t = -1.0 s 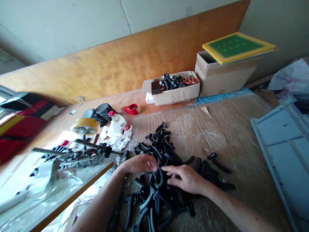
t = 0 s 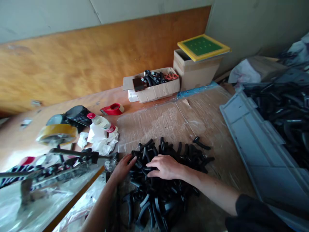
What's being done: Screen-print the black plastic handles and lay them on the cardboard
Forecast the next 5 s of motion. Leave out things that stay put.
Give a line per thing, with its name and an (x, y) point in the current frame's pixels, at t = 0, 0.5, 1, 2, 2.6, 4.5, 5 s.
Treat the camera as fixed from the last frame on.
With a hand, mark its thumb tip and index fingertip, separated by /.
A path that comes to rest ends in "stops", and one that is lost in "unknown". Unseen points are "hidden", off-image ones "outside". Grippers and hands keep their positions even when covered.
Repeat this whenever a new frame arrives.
pile of black plastic handles: (162, 180) (158, 194) outside hidden hidden hidden hidden
hinged printing screen with yellow edge: (43, 200) (43, 200) (43, 200) (43, 200) outside outside outside
left hand: (135, 157)/(134, 154) (181, 229)/(186, 214) (160, 228)/(163, 213) outside outside outside outside
right hand: (148, 171)/(147, 161) (192, 152)/(191, 147) (157, 172)/(154, 166) outside unknown

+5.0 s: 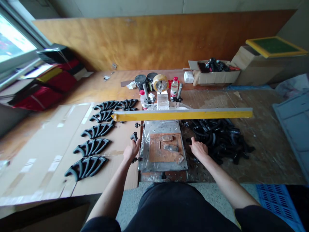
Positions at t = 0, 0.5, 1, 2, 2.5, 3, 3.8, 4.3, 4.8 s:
hinged printing screen with yellow edge: (176, 113) (176, 113) (182, 116) (171, 144) (172, 145) (182, 113) (177, 111) (183, 109) (173, 144)
small ink-covered squeegee: (163, 102) (163, 102) (163, 102) (166, 148) (161, 128) (161, 101) stops
black plastic handle: (135, 138) (133, 145) stops
black plastic handle: hidden (164, 145) (164, 145) hidden hidden (165, 143) hidden hidden (125, 149)
left hand: (143, 140)/(140, 144) (141, 122)/(144, 129) (127, 117)/(141, 114) (150, 148)/(148, 142) (147, 145)/(146, 138) (132, 116)/(141, 115) unknown
right hand: (191, 145)/(192, 140) (172, 145)/(164, 143) (189, 127)/(187, 126) (169, 147)/(169, 150) (163, 132)/(160, 124) (173, 139)/(176, 139) (198, 132)/(194, 128) (169, 145)/(162, 144) (190, 130)/(190, 129)

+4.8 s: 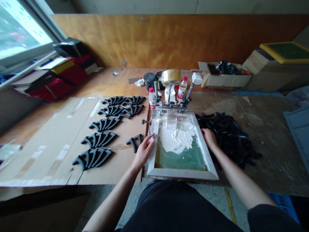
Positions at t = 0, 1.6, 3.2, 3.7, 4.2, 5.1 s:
hinged printing screen with yellow edge: (179, 143) (191, 122) (192, 113) (176, 142) (176, 143) (192, 114)
small ink-covered squeegee: (171, 120) (171, 120) (171, 120) (171, 120) (174, 149) (174, 100)
left hand: (154, 140)/(155, 136) (148, 113)/(153, 111) (145, 108)/(155, 111) (156, 146)/(153, 139) (156, 145)/(154, 141) (146, 111)/(152, 110)
right hand: (197, 131)/(197, 130) (194, 124)/(194, 126) (176, 144)/(169, 141) (186, 124)/(187, 115) (177, 148)/(175, 150) (193, 123)/(194, 125)

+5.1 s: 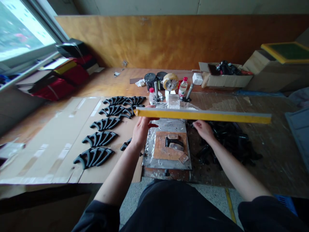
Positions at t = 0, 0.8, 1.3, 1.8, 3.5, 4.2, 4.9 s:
hinged printing screen with yellow edge: (192, 113) (194, 111) (194, 111) (180, 141) (194, 111) (182, 111) (182, 111)
black plastic handle: (141, 139) (141, 139) (141, 139) (141, 139) hidden (136, 139) (142, 124)
black plastic handle: (134, 142) (134, 142) (134, 142) (134, 142) (134, 142) (134, 142) (137, 126)
black plastic handle: (125, 146) (125, 146) (125, 146) (125, 146) (125, 146) (125, 146) (131, 128)
black plastic handle: (174, 142) (147, 149) (127, 154) (127, 154) (127, 154) (127, 154) (119, 129)
black plastic handle: hidden hidden (171, 142) hidden (174, 141) (122, 164) (124, 136)
right hand: (193, 122)/(194, 125) (202, 150)/(198, 151) (178, 142)/(172, 138) (195, 131)/(191, 128) (183, 136)/(186, 136) (134, 153)/(138, 148) (135, 133)/(142, 128)

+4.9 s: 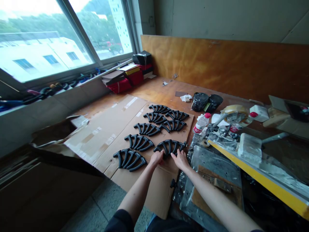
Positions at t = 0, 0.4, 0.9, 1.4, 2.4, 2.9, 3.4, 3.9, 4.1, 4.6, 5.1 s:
hinged printing screen with yellow edge: (261, 164) (261, 164) (261, 164) (261, 164) (261, 164) (285, 180) (243, 207) (220, 191) (220, 191) (221, 192) (218, 176)
small ink-covered squeegee: (250, 148) (250, 148) (250, 148) (250, 148) (250, 148) (250, 148) (250, 148) (234, 191) (241, 219) (243, 213) (254, 152)
black plastic handle: (182, 146) (180, 140) stops
black plastic handle: (176, 146) (175, 139) stops
black plastic handle: (170, 146) (170, 138) stops
black plastic handle: (165, 148) (165, 138) stops
black plastic handle: (159, 150) (159, 140) stops
black plastic handle: hidden hidden hidden hidden outside (257, 225) hidden hidden hidden hidden (249, 224)
left hand: (164, 150)/(165, 160) (163, 142)/(162, 146) (164, 159)/(161, 157) (185, 171)/(178, 167) (198, 173)/(190, 167) (233, 159)/(227, 153) (219, 189)/(214, 183) (202, 188)/(196, 175) (201, 187)/(196, 176) (205, 189)/(198, 177) unknown
right hand: (172, 153)/(179, 150) (169, 145)/(176, 142) (242, 189)/(232, 182) (271, 217)/(253, 203) (241, 210)/(243, 202) (223, 194)/(224, 188) (281, 208)/(271, 203) (230, 192)/(227, 191) (238, 213)/(231, 212) (231, 205)/(227, 198) (267, 194)/(264, 195)

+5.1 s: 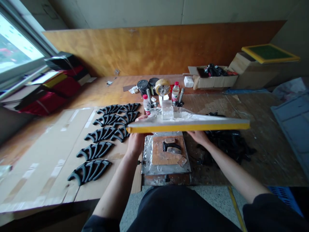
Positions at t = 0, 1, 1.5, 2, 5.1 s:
hinged printing screen with yellow edge: (167, 136) (156, 118) (174, 118) (175, 146) (154, 117)
black plastic handle: hidden hidden (170, 147) hidden (129, 152)
right hand: (188, 129)/(189, 131) (204, 144)/(202, 143) (176, 149)/(168, 146) (190, 133)/(190, 132) (170, 148)/(167, 146)

